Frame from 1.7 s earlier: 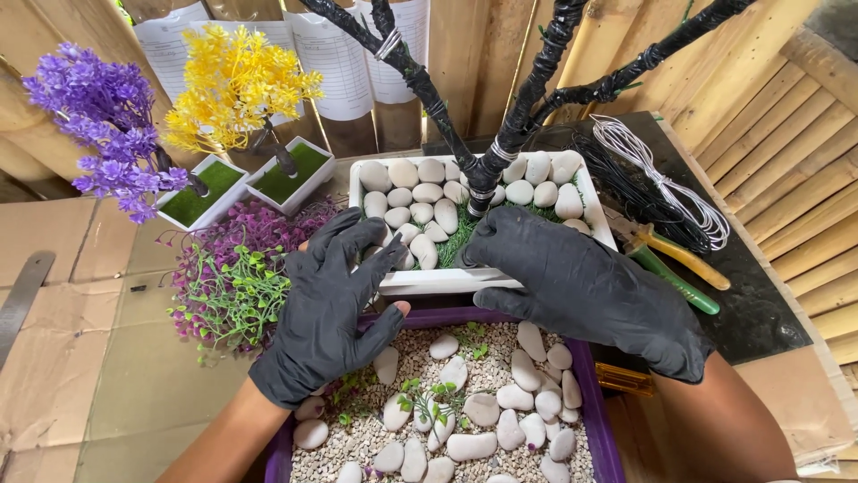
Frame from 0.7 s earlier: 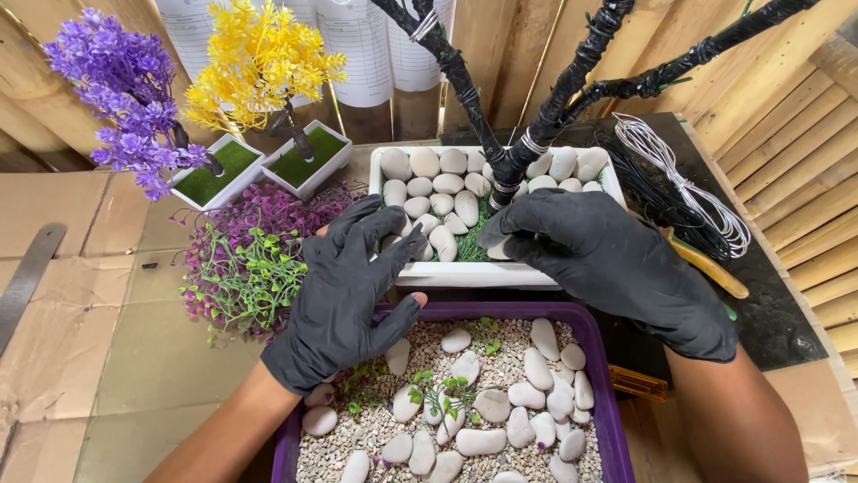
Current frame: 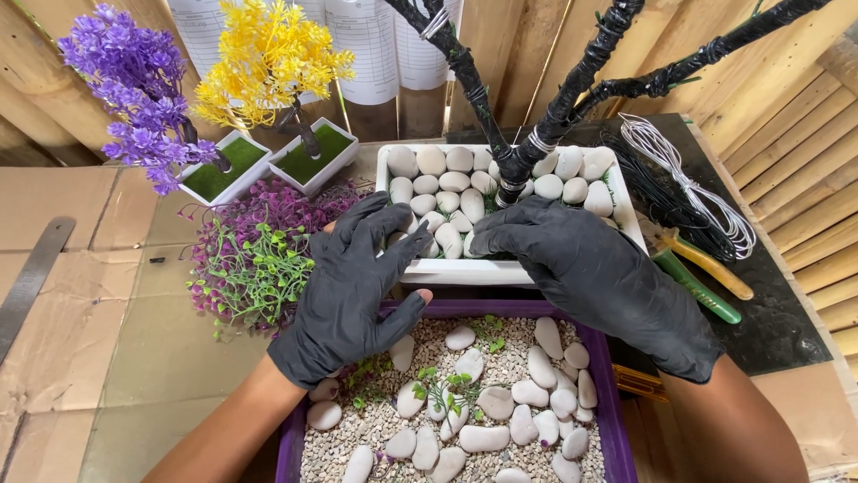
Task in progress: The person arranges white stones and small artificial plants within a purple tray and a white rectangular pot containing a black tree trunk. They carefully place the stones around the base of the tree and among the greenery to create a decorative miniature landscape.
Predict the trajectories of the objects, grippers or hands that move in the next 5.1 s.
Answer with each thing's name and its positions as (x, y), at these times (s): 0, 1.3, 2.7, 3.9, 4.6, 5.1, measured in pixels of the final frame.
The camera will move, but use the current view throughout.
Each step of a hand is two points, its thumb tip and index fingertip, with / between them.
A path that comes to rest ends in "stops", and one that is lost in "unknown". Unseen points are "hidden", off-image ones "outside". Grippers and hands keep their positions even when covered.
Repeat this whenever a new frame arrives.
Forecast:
round white stone: hidden hidden hidden hidden (531, 225) (496, 231)
left hand: (427, 294)/(427, 233) (427, 294)/(428, 233) (382, 274)/(391, 236) (326, 390)/(305, 325) (503, 223)/(507, 215) (478, 229)/(488, 239)
right hand: (529, 253)/(472, 248) (525, 246)/(481, 251) (478, 344)/(482, 361) (501, 328)/(473, 306) (576, 243)/(561, 237) (552, 247)/(494, 244)

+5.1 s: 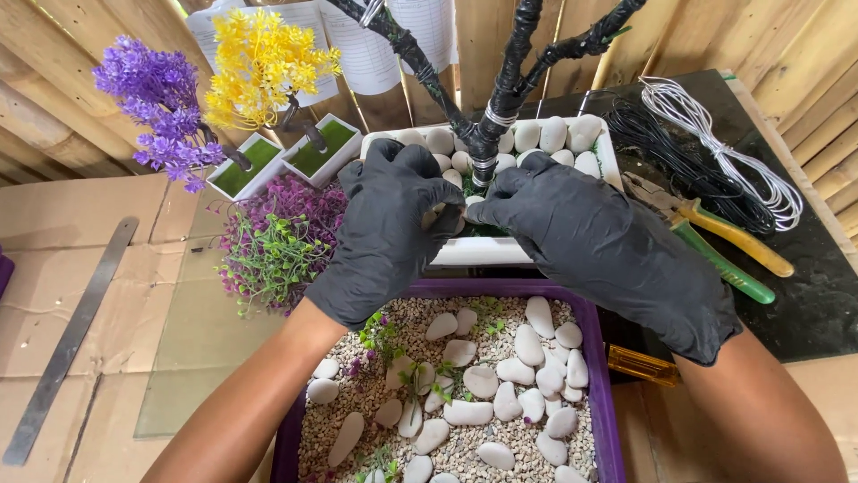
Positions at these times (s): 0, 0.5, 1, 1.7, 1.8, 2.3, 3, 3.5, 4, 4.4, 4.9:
long narrow white stone: (346, 440) (346, 440) (346, 440) (346, 440) (346, 440) (346, 440) (346, 440) (346, 440) (345, 444) (402, 355) (504, 197)
left hand: (449, 208)/(458, 217) (448, 210)/(453, 221) (460, 212)/(483, 202) (453, 209)/(460, 208) (448, 209)/(460, 209) (447, 210)/(461, 209) (446, 206)/(461, 206) (447, 204)/(457, 203) (445, 207)/(448, 214) (447, 204)/(450, 210) (449, 208)/(453, 205)
right hand: (518, 222)/(461, 221) (509, 228)/(460, 218) (538, 212)/(464, 210) (483, 316)/(460, 311) (486, 325)/(461, 295) (473, 367)/(445, 343) (479, 346)/(484, 359) (446, 364)/(422, 365) (389, 420)/(361, 440) (378, 443)/(364, 439) (513, 209)/(509, 189)

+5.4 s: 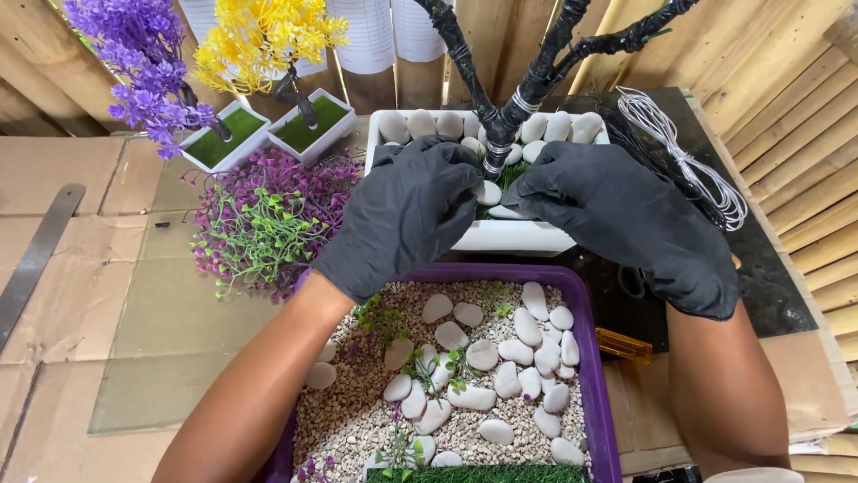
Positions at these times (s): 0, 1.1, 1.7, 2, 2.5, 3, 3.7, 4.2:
long narrow white stone: (509, 212) (511, 213) (527, 210) (535, 211) (544, 205) (495, 211) (500, 210) (503, 213)
right hand: (518, 209)/(511, 204) (546, 206)/(477, 214) (534, 203)/(503, 197) (540, 209)/(527, 214) (543, 196)/(530, 188) (514, 213)/(506, 205) (533, 203)/(510, 200) (528, 197)/(487, 190)

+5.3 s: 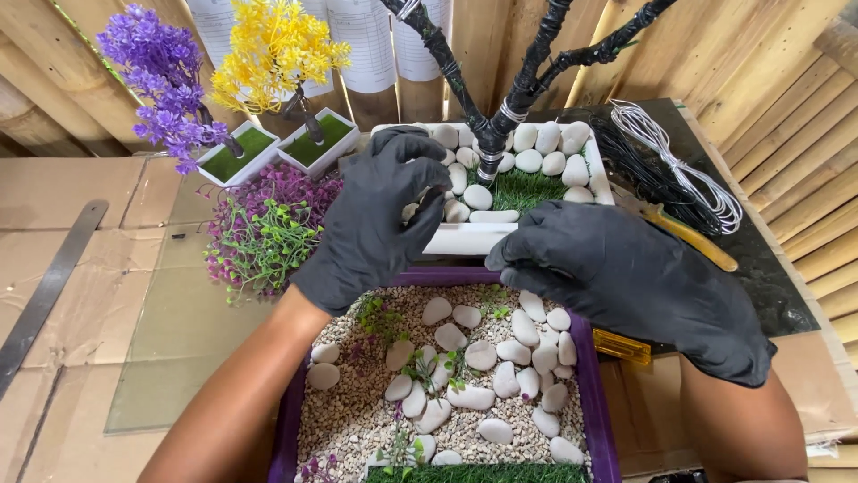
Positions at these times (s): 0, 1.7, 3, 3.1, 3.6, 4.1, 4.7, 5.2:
oval white stone: (515, 352) (517, 353) (517, 181) (512, 182) (503, 186) (502, 188) stops
left hand: (438, 196)/(441, 185) (396, 372)/(408, 335) (399, 363)/(396, 341) (399, 363)/(394, 343) (385, 352)/(393, 327) (396, 377)/(398, 345) (401, 373)/(396, 339) (402, 369)/(397, 331)
right hand: (509, 279)/(502, 269) (542, 356)/(539, 371) (527, 189)/(530, 185) (523, 189)/(526, 184) (520, 201)/(513, 196) (534, 200)/(504, 196) (546, 214)/(500, 200) (550, 216)/(501, 190)

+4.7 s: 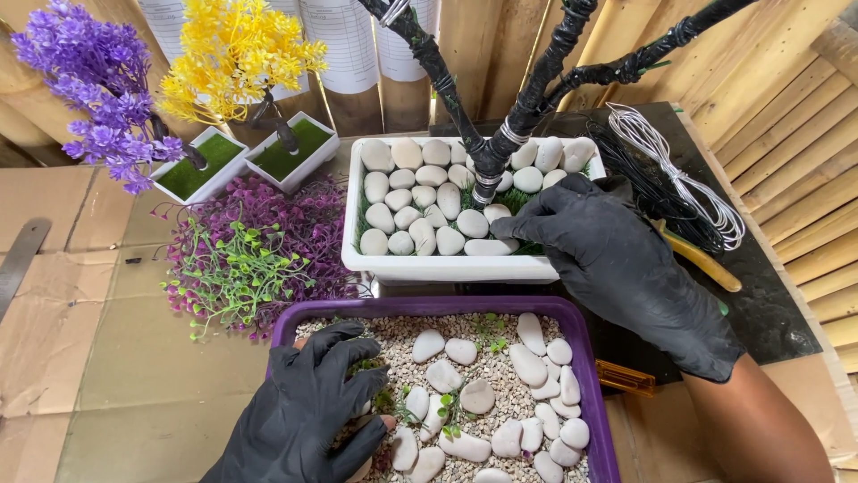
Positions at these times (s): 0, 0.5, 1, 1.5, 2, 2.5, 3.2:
left hand: (386, 422)/(380, 381) (387, 420)/(381, 373) (386, 420)/(380, 371) (375, 419)/(378, 363) (289, 370)/(295, 353) (303, 388)/(304, 382) (332, 435)/(328, 391)
right hand: (548, 246)/(497, 230) (551, 248)/(498, 219) (564, 234)/(519, 217) (503, 353)/(480, 362) (485, 333)/(487, 346) (500, 395)/(491, 370) (507, 404)/(523, 406)

